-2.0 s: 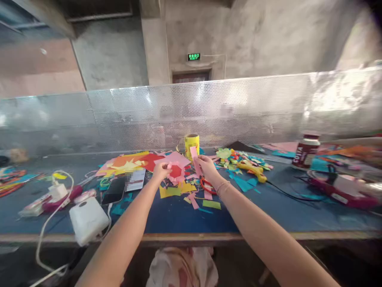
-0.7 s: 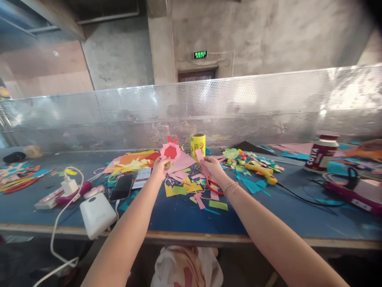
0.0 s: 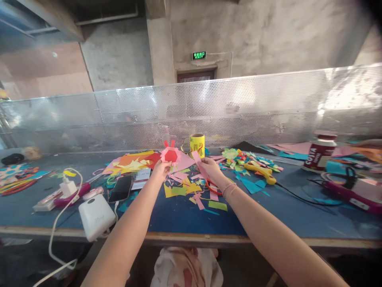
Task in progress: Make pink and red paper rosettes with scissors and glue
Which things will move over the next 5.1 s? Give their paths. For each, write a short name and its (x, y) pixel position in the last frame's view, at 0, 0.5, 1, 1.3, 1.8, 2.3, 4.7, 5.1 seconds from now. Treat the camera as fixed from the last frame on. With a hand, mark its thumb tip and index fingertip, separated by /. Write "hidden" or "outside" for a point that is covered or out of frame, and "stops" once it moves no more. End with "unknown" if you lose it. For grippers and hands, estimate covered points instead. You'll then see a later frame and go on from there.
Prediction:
pink and red paper rosette: (171, 156) (170, 155) (173, 155) (172, 154) (174, 157) (177, 163) (179, 159) (181, 163)
pink paper ribbon strip: (199, 163) (197, 162) (198, 163) (197, 163) (198, 160) (191, 163) (186, 162) (187, 161)
left hand: (173, 162)/(168, 160) (169, 160)/(165, 159) (173, 160)/(169, 159) (174, 161)/(170, 158) (172, 161)/(169, 160) (175, 159)/(171, 157) (179, 159)/(176, 156) (180, 160)/(177, 161)
right hand: (197, 163)/(197, 163) (196, 164)/(197, 164) (195, 161)/(196, 161) (194, 161)/(197, 162) (197, 162)/(197, 161) (194, 170)/(193, 172) (191, 164)/(186, 164) (193, 166)/(187, 163)

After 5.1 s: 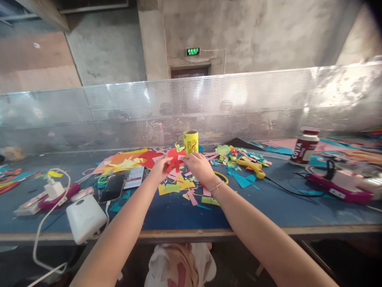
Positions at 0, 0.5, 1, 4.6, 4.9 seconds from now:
pink and red paper rosette: (174, 160) (173, 163) (172, 162) (172, 175) (171, 174)
pink paper ribbon strip: (180, 158) (178, 160) (176, 161) (174, 160) (167, 160)
left hand: (173, 157)/(170, 158) (176, 159)/(172, 157) (173, 161)/(171, 158) (174, 168)/(174, 171) (168, 169)/(170, 168)

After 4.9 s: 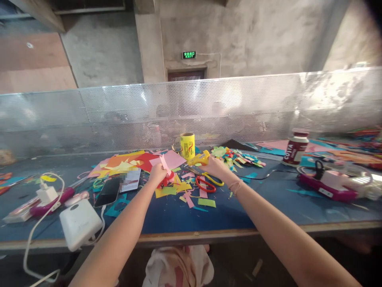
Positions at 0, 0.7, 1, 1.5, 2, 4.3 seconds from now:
pink paper ribbon strip: (164, 163) (162, 164) (162, 165) (162, 165) (162, 164) (183, 176)
yellow hot glue gun: hidden hidden (182, 169) (182, 169) (183, 168) (207, 154)
left hand: (165, 172)/(166, 171) (161, 172)/(163, 172) (161, 173)/(163, 173) (161, 173)/(163, 173) (161, 173)/(163, 173) (170, 172)/(173, 176)

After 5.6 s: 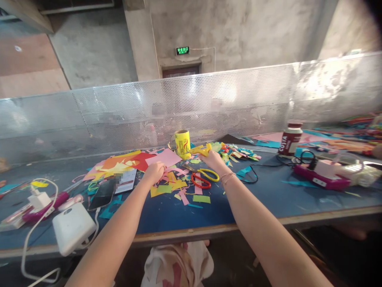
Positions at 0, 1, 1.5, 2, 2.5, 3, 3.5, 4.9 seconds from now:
pink and red paper rosette: (162, 176) (162, 177) (163, 174) (165, 174) (166, 163) (176, 175) (177, 174) (164, 163)
pink paper ribbon strip: (177, 170) (178, 174) (177, 173) (177, 173) (168, 145) (182, 155) (184, 154) (181, 155)
yellow hot glue gun: (201, 150) (201, 150) (204, 155) (207, 160) (205, 163) stops
left hand: (163, 167)/(166, 173) (162, 171)/(166, 175) (168, 180)/(166, 169) (163, 172)/(164, 174) (158, 158)/(160, 155) (169, 164)/(171, 160) (171, 163)/(171, 160) (161, 160)/(157, 152)
right hand: (199, 156)/(203, 158) (200, 156)/(203, 157) (206, 161)/(209, 162) (217, 161)/(219, 158) (199, 151)/(199, 154) (177, 168)/(177, 166) (180, 167)/(179, 165) (186, 154)/(187, 156)

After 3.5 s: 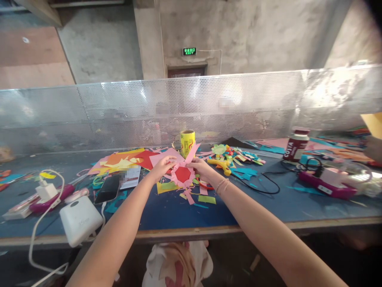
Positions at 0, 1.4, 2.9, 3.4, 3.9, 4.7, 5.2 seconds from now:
pink and red paper rosette: (183, 174) (169, 162) (172, 177) (172, 177) (170, 180) (172, 181) (174, 178)
pink paper ribbon strip: (192, 154) (188, 155) (186, 194) stops
red and yellow handled scissors: (206, 183) (206, 183) (204, 178) (201, 169) (227, 143) (211, 138) (217, 142)
left hand: (177, 162)/(177, 159) (167, 158)/(163, 151) (179, 175)/(174, 166) (179, 175)/(173, 167) (174, 166)/(172, 159) (175, 167)/(175, 161) (175, 166)/(176, 159)
right hand: (186, 166)/(185, 164) (192, 154)/(193, 157) (204, 182)/(203, 171) (196, 166)/(202, 160) (231, 137)/(222, 140) (223, 136)/(207, 143) (222, 136)/(219, 143)

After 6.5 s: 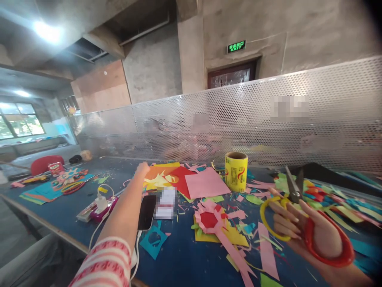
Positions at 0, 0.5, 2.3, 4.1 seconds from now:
red and yellow handled scissors: (297, 211) (294, 205) (304, 211) outside
pink paper sheet: (139, 172) hidden (174, 173) (169, 171)
right hand: (293, 202)/(299, 219) (288, 200)/(294, 223) (299, 200)/(301, 219) (359, 201)/outside

